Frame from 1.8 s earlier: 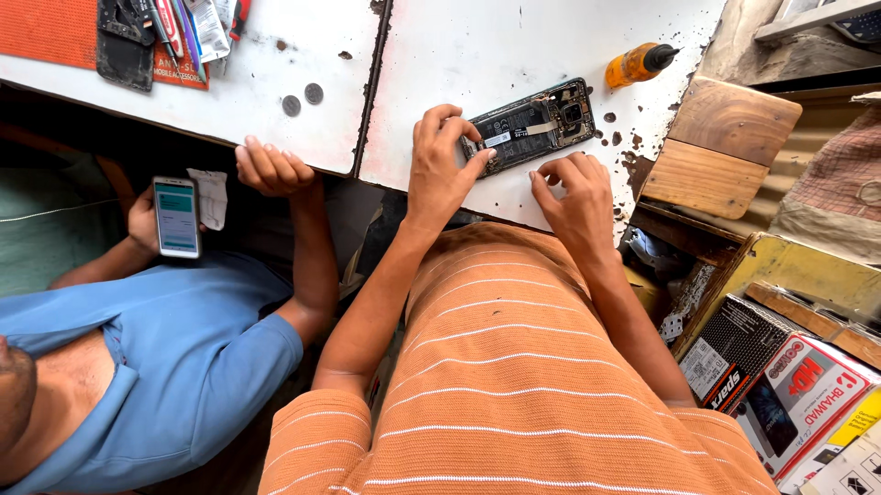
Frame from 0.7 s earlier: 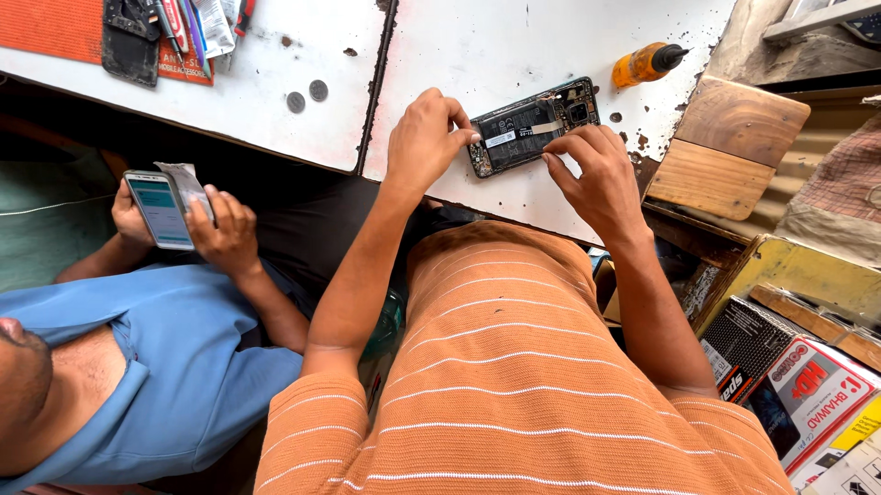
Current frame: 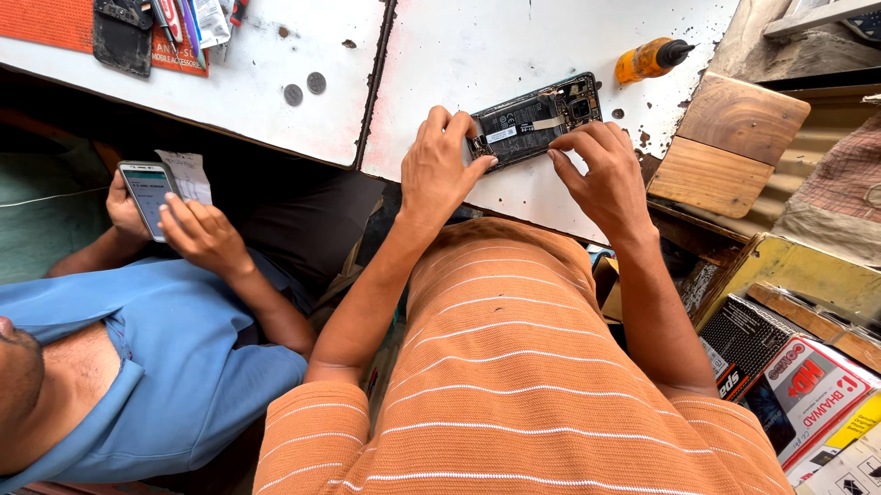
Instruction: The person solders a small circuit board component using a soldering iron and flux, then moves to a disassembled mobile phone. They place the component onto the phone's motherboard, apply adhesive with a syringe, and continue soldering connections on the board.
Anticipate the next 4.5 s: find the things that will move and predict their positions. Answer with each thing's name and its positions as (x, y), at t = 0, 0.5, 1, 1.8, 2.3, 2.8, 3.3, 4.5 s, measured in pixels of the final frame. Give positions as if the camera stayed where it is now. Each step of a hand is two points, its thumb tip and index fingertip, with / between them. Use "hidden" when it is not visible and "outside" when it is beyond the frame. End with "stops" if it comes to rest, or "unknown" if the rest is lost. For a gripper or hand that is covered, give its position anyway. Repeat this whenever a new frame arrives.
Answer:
left hand: (491, 164)/(469, 136) (480, 164)/(470, 136) (537, 154)/(535, 135) (540, 151)/(537, 130) (558, 137)/(556, 126) (558, 137)/(555, 129) (560, 132)/(558, 124) (569, 120)/(571, 118)
right hand: (552, 153)/(558, 149) (553, 150)/(558, 145) (553, 151)/(558, 144) (576, 142)/(580, 134) (573, 137)/(577, 130) (577, 132)/(582, 122) (625, 148)/(627, 142) (592, 112)/(592, 99)

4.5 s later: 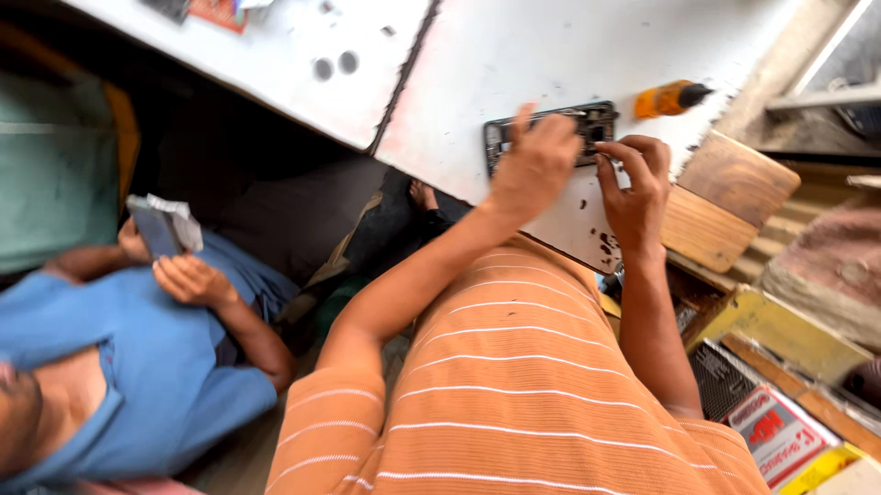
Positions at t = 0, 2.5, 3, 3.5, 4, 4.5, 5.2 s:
disassembled mobile phone: (551, 138) hidden hidden (481, 174) (500, 138) (528, 143) (524, 139)
yellow-handled scissors: hidden outside outside outside (479, 285) (548, 254) (542, 248)
right hand: (594, 141)/(596, 128) outside outside outside (455, 298)/(467, 267) (546, 257)/(526, 234) (538, 251)/(521, 229)

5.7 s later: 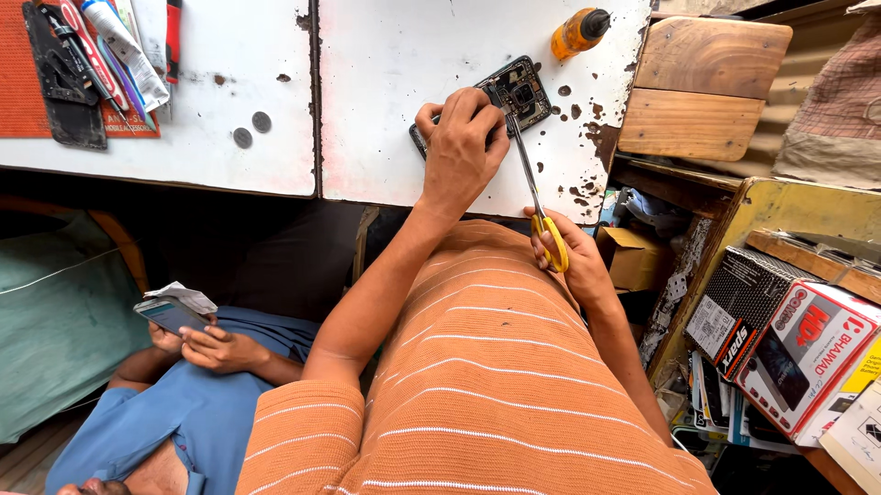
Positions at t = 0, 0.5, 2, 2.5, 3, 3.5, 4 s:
disassembled mobile phone: (482, 111) (482, 110) (489, 91) (494, 113) (495, 125) (473, 133) (462, 129)
yellow-handled scissors: (538, 212) (562, 213) (605, 208) (599, 200) (578, 133) (541, 120) (541, 120)
left hand: (505, 123)/(501, 121) (504, 125)/(501, 123) (495, 114)/(495, 115) (503, 127)/(502, 130) (507, 136)/(505, 138) (494, 136)/(490, 136) (484, 135)/(480, 135)
right hand: (534, 219)/(514, 198) (555, 220)/(540, 196) (587, 213)/(607, 180) (602, 234)/(614, 203) (590, 187)/(600, 157) (511, 136)/(518, 120) (498, 119)/(503, 117)

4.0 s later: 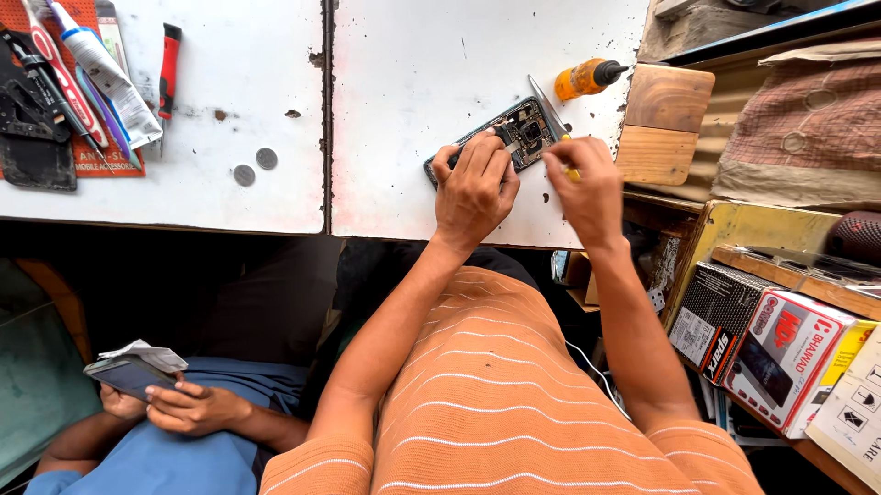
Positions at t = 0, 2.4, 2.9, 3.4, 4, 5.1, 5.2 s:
disassembled mobile phone: (493, 146) hidden hidden hidden (510, 196) (501, 157) (501, 156)
syringe with blue label: hidden outside outside outside (642, 275) (605, 180) (604, 179)
right hand: (536, 134)/(541, 133) outside outside outside (737, 287)/(671, 298) (748, 118)/(667, 165) (748, 115)/(665, 163)

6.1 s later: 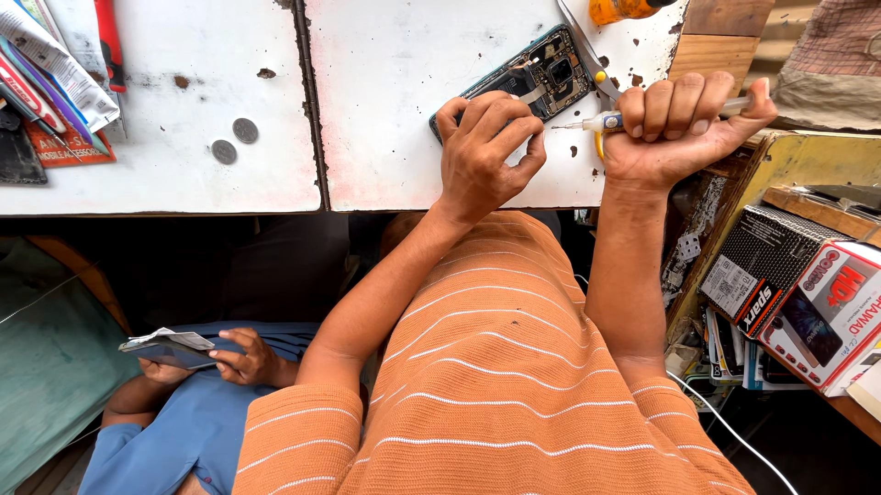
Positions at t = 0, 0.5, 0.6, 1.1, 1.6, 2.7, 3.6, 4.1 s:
disassembled mobile phone: (513, 89) (513, 88) (513, 88) (513, 88) (513, 88) (513, 87) (515, 87) (494, 92)
syringe with blue label: (647, 117) (647, 117) (648, 116) (649, 116) (649, 118) (648, 116) (650, 115) (548, 111)
left hand: (553, 117)/(552, 121) (561, 109)/(559, 113) (565, 105)/(563, 108) (575, 93)/(573, 97) (574, 92)/(574, 96) (573, 94)/(572, 97) (552, 121)/(549, 122) (543, 132)/(542, 112)
right hand: (875, 7)/(738, 91) outside/(741, 89) outside/(740, 87) outside/(742, 91) outside/(743, 90) outside/(745, 84) (879, 22)/(745, 91) (510, 125)/(520, 72)

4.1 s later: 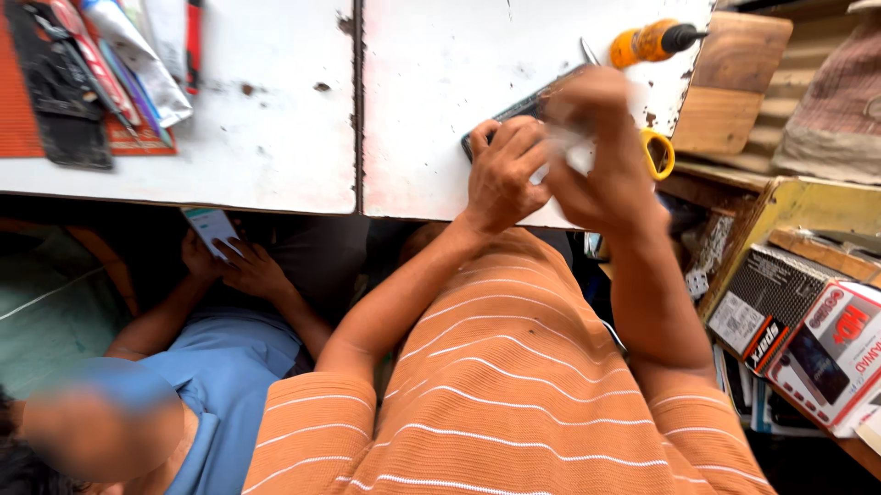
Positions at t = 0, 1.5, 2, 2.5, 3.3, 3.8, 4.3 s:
disassembled mobile phone: (523, 117) hidden hidden hidden (565, 137) (558, 112) (558, 111)
syringe with blue label: (571, 138) hidden hidden hidden (474, 122) stops
green-handled soldering iron: hidden hidden outside outside (787, 430) (691, 241) (647, 186)
right hand: (542, 139)/(555, 93) outside outside outside (817, 454)/(796, 431) (699, 252)/(700, 228) (620, 170)/(633, 159)

